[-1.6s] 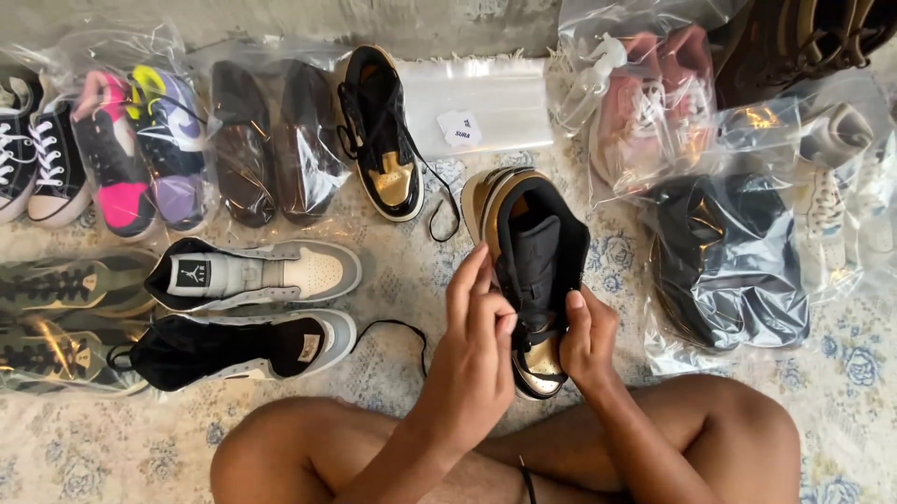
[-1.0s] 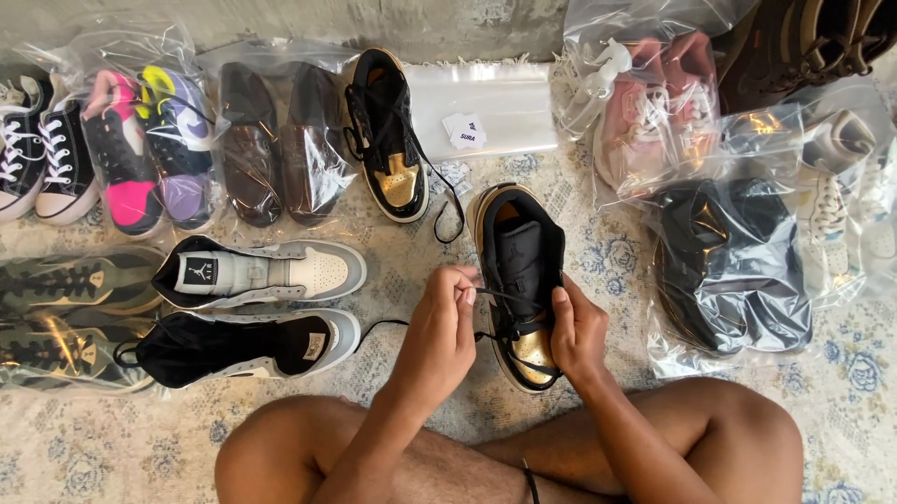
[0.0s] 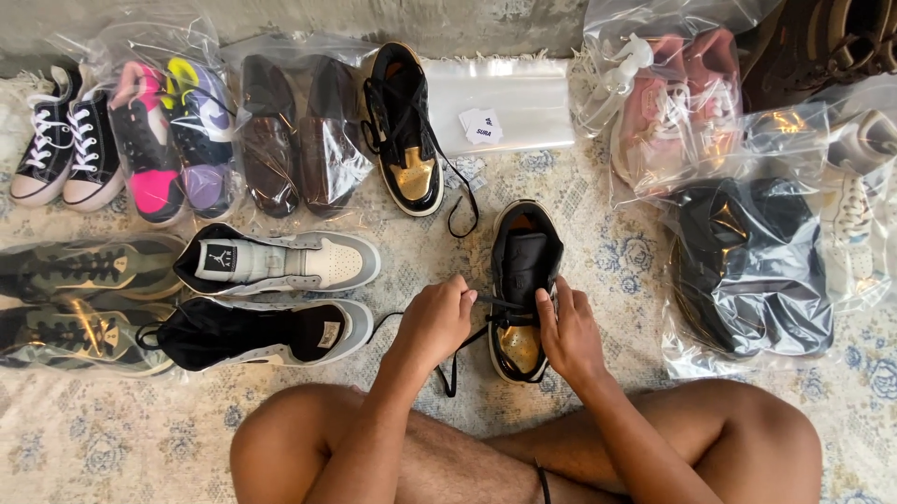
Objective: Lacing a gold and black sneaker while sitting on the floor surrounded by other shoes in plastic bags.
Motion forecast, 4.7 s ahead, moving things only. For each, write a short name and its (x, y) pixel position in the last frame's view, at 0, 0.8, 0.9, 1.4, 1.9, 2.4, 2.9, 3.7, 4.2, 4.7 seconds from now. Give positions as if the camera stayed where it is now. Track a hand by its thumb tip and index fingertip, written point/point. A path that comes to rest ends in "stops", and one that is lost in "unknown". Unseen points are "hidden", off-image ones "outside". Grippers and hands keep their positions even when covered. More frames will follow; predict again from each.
black shoelace: (505, 311) (507, 317) (509, 318) (512, 315) (509, 316) (537, 316) stops
left hand: (471, 297)/(461, 311) (458, 297)/(453, 308) (458, 297)/(452, 308) (452, 295)/(446, 309) (448, 303)/(442, 311) (521, 302)/(525, 296) (526, 310)/(524, 305) (523, 312)/(520, 310) (520, 312)/(516, 312) (501, 315)/(507, 302)
right hand: (539, 292)/(553, 280) (573, 318)/(572, 281) (598, 306)/(588, 275) (623, 304)/(617, 269) (622, 294)/(618, 270) (585, 299)/(582, 286) (549, 326)/(545, 310) (543, 308)/(541, 327) (559, 321)/(553, 318) (607, 298)/(593, 286)

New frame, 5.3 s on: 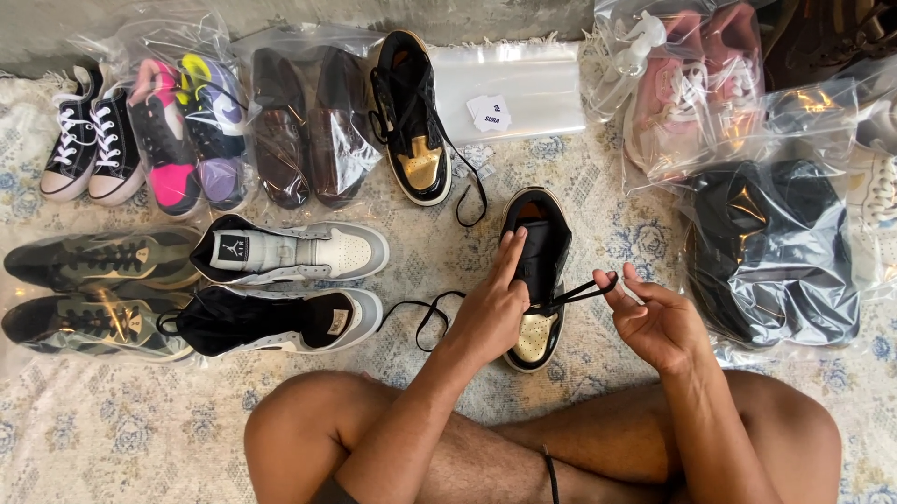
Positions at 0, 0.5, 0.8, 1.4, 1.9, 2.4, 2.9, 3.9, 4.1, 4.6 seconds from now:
left hand: (515, 303)/(515, 299) (517, 302)/(510, 294) (511, 302)/(513, 296) (487, 286)/(490, 292) (493, 282)/(483, 290) (537, 301)/(540, 298) stops
right hand: (634, 287)/(627, 267) (644, 280)/(639, 265) (643, 278)/(635, 263) (636, 281)/(623, 269) (598, 293)/(589, 281) (561, 316)/(562, 303) (561, 307)/(554, 312) (567, 298)/(558, 310) (563, 308)/(561, 309) (557, 305)/(555, 320)

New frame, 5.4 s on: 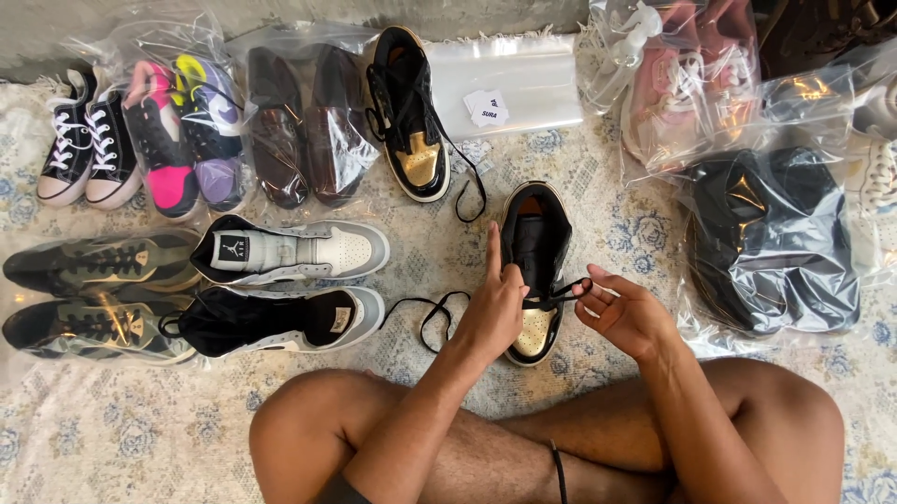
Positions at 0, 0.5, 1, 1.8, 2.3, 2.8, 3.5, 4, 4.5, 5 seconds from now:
left hand: (519, 287)/(515, 286) (503, 282)/(496, 290) (497, 290)/(495, 290) (542, 292)/(538, 293) (541, 292)/(537, 291) (539, 295)/(537, 290) (541, 298)/(542, 296) (538, 292)/(541, 287) (504, 287)/(517, 289) (522, 300)/(520, 293)
right hand: (599, 277)/(590, 269) (591, 283)/(587, 268) (564, 303)/(559, 288) (563, 302)/(559, 302) (561, 296)/(554, 312) (563, 295)/(559, 302) (564, 297)/(562, 310) (568, 290)/(564, 305) (575, 288)/(569, 278) (565, 314)/(563, 295)

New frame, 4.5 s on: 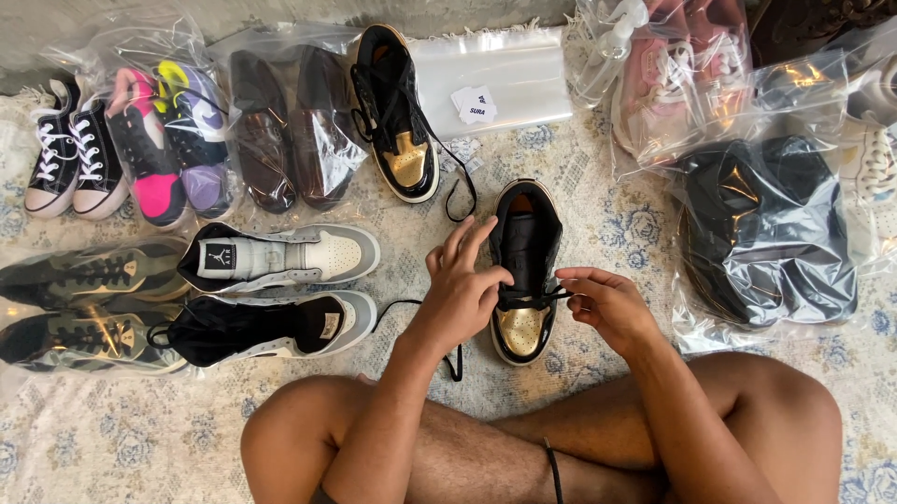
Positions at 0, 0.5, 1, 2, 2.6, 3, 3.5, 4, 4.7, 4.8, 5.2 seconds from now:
left hand: (494, 285)/(506, 287) (514, 298)/(512, 291) (513, 295)/(508, 296) (494, 295)/(485, 294) (502, 306)/(500, 295) (515, 303)/(502, 299) (501, 302)/(492, 311) (481, 309)/(473, 315) (495, 307)/(486, 302) (502, 305)/(492, 307) (501, 303)/(495, 306)
right hand: (566, 284)/(561, 274) (557, 311)/(555, 292) (553, 318)/(556, 316) (547, 306)/(544, 300) (545, 301)/(541, 304) (545, 300)/(541, 300) (548, 293)/(544, 299) (548, 292)/(546, 302) (542, 306)/(542, 309) (540, 314)/(542, 311) (538, 315)/(536, 312)

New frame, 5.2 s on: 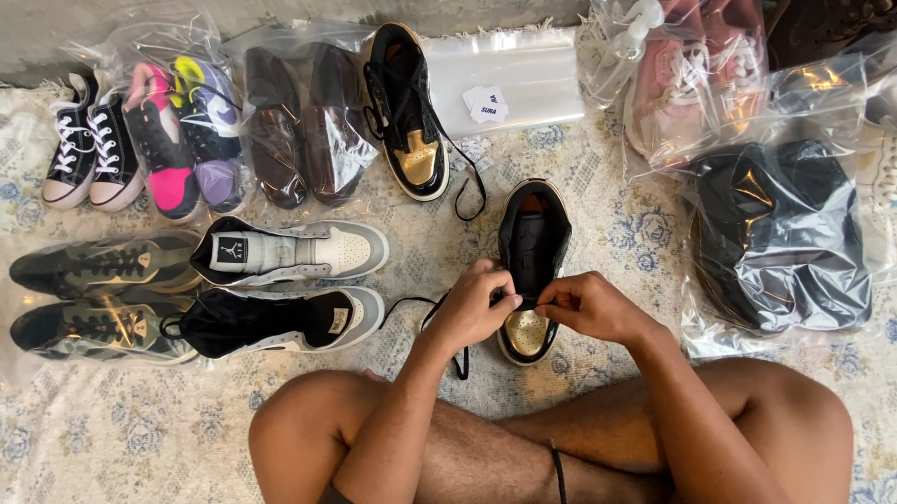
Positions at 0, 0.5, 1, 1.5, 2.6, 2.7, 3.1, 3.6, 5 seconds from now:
left hand: (510, 301)/(504, 304) (504, 305)/(494, 307) (520, 306)/(507, 306) (510, 306)/(499, 313) (508, 309)/(492, 313) (508, 312)/(491, 314) (503, 308)/(493, 308) (485, 294)/(487, 298) (506, 285)/(492, 273)
right hand: (548, 313)/(546, 310) (552, 302)/(546, 302) (547, 310)/(543, 303) (549, 303)/(540, 298) (556, 270)/(568, 255) (553, 269)/(567, 255) (555, 282)/(560, 258) (565, 313)/(559, 258) (558, 286)/(548, 313)

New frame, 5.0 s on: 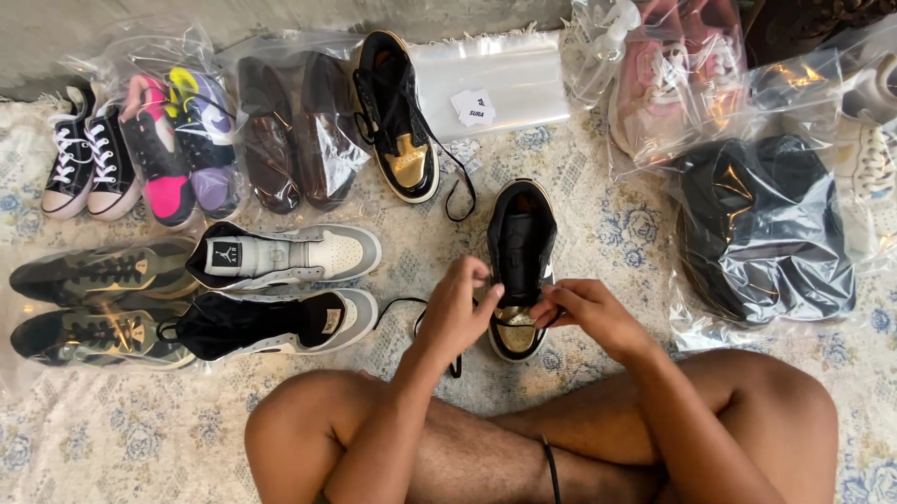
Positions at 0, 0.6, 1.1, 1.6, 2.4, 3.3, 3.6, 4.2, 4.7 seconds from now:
black shoelace: (524, 301) (546, 293) (543, 298) (515, 298) stops
left hand: (497, 285)/(484, 273) (493, 296)/(495, 287) (513, 289)/(510, 282) (501, 306)/(488, 296) (495, 308)/(488, 310) (495, 300)/(493, 306) (495, 303)/(492, 307) (499, 299)/(498, 310) (493, 306)/(496, 326)
right hand: (548, 285)/(539, 311) (713, 328)/(698, 364) (595, 284)/(626, 340) (531, 303)/(544, 298) (536, 314)/(536, 317) (540, 302)/(538, 311) (540, 306)/(539, 315) (541, 296)/(543, 303) (556, 308)/(552, 322)

